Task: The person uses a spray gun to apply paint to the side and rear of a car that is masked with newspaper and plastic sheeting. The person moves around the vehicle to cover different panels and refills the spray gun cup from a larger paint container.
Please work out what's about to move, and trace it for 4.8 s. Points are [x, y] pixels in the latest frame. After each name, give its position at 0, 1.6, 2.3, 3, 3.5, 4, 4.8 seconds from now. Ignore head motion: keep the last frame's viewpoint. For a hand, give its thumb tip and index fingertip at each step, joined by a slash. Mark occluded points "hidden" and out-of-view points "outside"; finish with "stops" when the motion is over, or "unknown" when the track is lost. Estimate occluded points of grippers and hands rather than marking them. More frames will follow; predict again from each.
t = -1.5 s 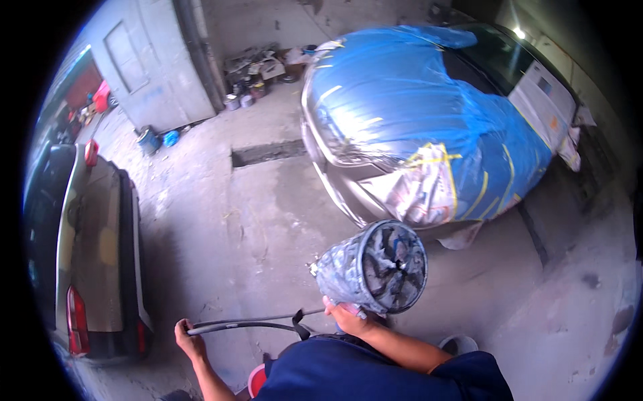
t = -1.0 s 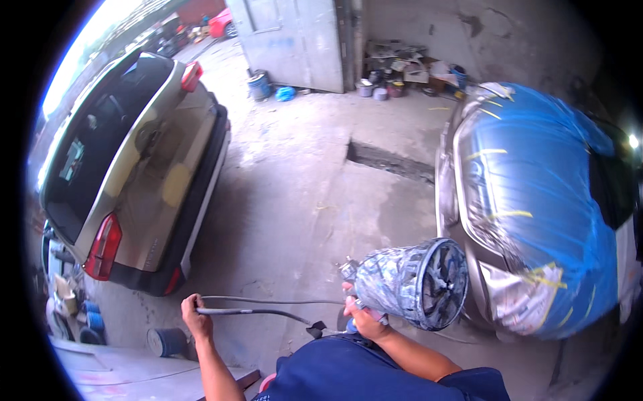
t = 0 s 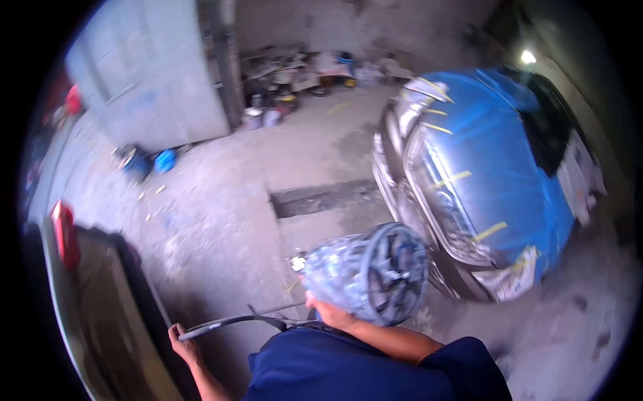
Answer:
paint spray gun with cup: [357, 276] [324, 94] [346, 71] [361, 52] [359, 47] [334, 54] [355, 105]
gray air hose: [233, 321] [293, 109] [348, 72] [359, 55] [355, 54] [355, 71] [347, 125]
left hand: [180, 324]/[181, 325] [284, 38]/[292, 47] [332, 35]/[335, 44] [373, 43]/[373, 51] [392, 53]/[389, 61] [384, 61]/[380, 69] [355, 65]/[358, 69]
right hand: [313, 298]/[308, 284] [298, 99]/[297, 99] [323, 67]/[323, 69] [345, 45]/[347, 48] [350, 44]/[356, 46] [339, 52]/[341, 56] [365, 94]/[365, 96]

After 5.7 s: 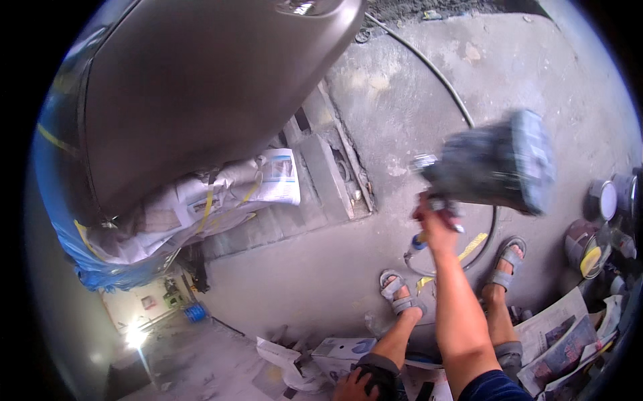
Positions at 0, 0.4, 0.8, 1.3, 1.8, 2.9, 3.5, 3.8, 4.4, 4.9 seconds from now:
paint spray gun with cup: [477, 172] [460, 247] [612, 204] hidden outside hidden hidden hidden hidden hidden
gray air hose: [460, 105] [462, 102] [454, 152] [339, 204] [193, 232] [498, 225] hidden hidden outside [492, 29]
left hand: [377, 389]/[368, 374] [385, 387]/[377, 373] [391, 388]/[384, 376] [387, 393]/[383, 378] [395, 390]/[392, 371] [435, 384]/[411, 359] [521, 346]/[504, 303] [590, 325]/[584, 261] [578, 318]/[556, 303] [561, 333]/[539, 323]
right hand: [419, 210]/[419, 209] [401, 288]/[406, 268] [514, 236]/[506, 233] [419, 367]/[427, 350] outside unknown

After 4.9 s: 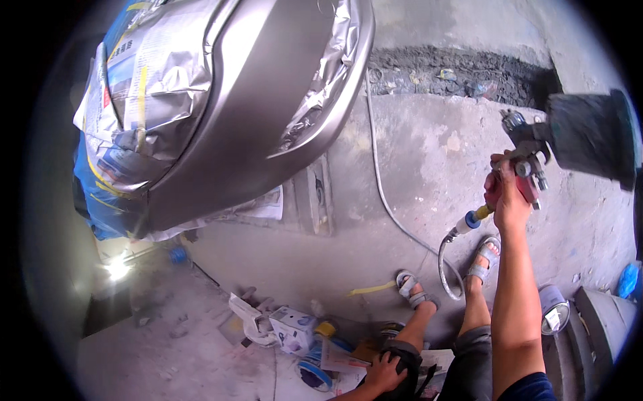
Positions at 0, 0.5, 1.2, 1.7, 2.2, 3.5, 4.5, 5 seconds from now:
paint spray gun with cup: [563, 145] [471, 182] [387, 183] [560, 113] outside [524, 110] [515, 156] [566, 27]
gray air hose: [392, 216] [388, 210] [379, 109] [432, 181] [419, 177] [492, 197] [452, 227] [474, 233]
left hand: [405, 370]/[396, 356] [404, 372]/[396, 359] [386, 359]/[380, 346] [398, 354]/[392, 340] [432, 322]/[421, 299] [552, 307]/[542, 313] [528, 321]/[519, 322] [541, 325]/[533, 322]
right hand: [501, 169]/[492, 167] [432, 242]/[432, 240] [388, 226]/[387, 220] [515, 156]/[507, 169] [520, 57]/[524, 73] [511, 129]/[505, 134] [502, 178]/[490, 168] [574, 117]/[562, 106]

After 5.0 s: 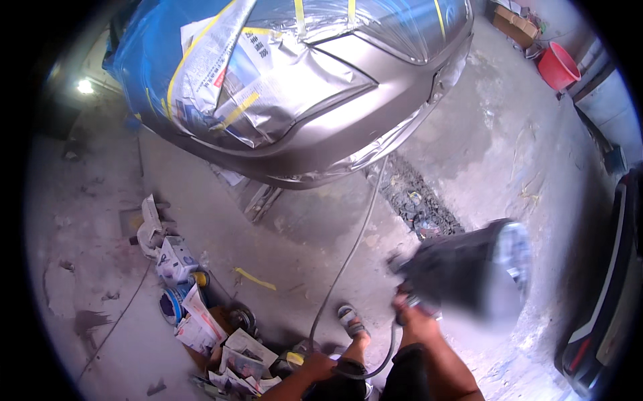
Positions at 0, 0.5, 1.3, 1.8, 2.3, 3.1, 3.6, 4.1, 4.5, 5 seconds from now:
paint spray gun with cup: [457, 273] [578, 197] [569, 128] [580, 96] [555, 80] [517, 148] [459, 170] [487, 151] [486, 158] [450, 196]
gray air hose: [327, 299] [327, 294] [347, 248] [410, 243] [500, 210] [450, 245] [449, 260] [455, 250] [449, 247] [426, 291]
left hand: [335, 373]/[332, 368] [336, 368]/[333, 365] [347, 328]/[338, 328] [410, 334]/[401, 337] [511, 314]/[499, 323] [478, 301]/[473, 301] [480, 324]/[474, 327] [484, 316]/[476, 324] [491, 318]/[484, 322] [462, 333]/[456, 336]
right hand: [401, 301]/[404, 292] [537, 232]/[525, 239] [540, 183]/[533, 203] [567, 130]/[563, 140] [551, 116]/[549, 124] [493, 163]/[487, 173] [457, 209]/[453, 210] [476, 189]/[475, 185] [479, 194]/[477, 193] [429, 232]/[427, 229]

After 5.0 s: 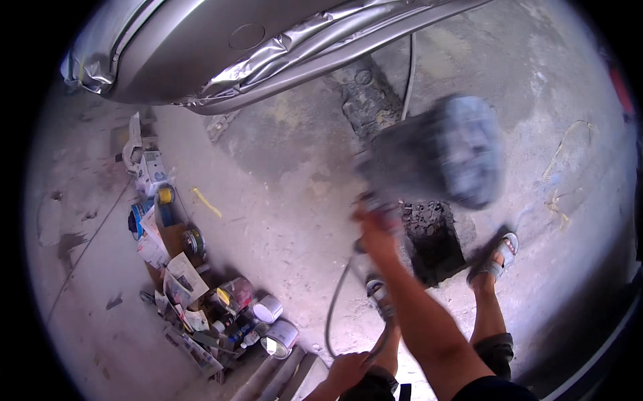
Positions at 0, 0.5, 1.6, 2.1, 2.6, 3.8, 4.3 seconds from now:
paint spray gun with cup: [427, 162] [530, 140] [584, 69] hidden [576, 41] hidden [610, 108]
gray air hose: [336, 296] [325, 251] [494, 149] [505, 104] [534, 106] [586, 179] [517, 294]
left hand: [374, 362]/[368, 359] [372, 330]/[368, 325] [475, 289]/[467, 287] [474, 272]/[459, 278] [527, 263]/[506, 272] [593, 270]/[578, 284] [540, 351]/[523, 363]
right hand: [367, 212]/[368, 206] [482, 150]/[471, 154] [579, 109]/[576, 104] [598, 67]/[594, 77] [581, 64]/[578, 72] [600, 75]/[592, 71] [604, 143]/[596, 131]

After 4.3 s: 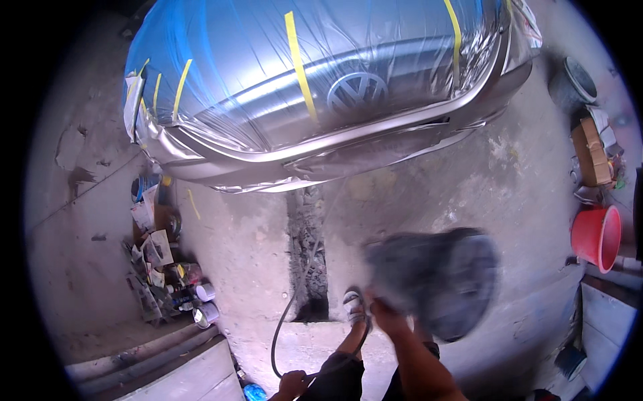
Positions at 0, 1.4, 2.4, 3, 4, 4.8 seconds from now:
paint spray gun with cup: [424, 281] [624, 185] [555, 211] [547, 197] [495, 193] [576, 155]
gray air hose: [279, 326] [387, 320] [437, 297] [476, 271] [473, 275] [519, 223]
left hand: [314, 378]/[306, 379] [408, 336]/[395, 336] [440, 338]/[425, 346] [474, 352]/[460, 362] [469, 349]/[459, 354] [515, 295]/[505, 299]
right hand: [379, 299]/[380, 290] [589, 210]/[587, 206] [545, 239]/[544, 225] [526, 218]/[524, 210] [498, 223]/[494, 220] [568, 177]/[567, 181]

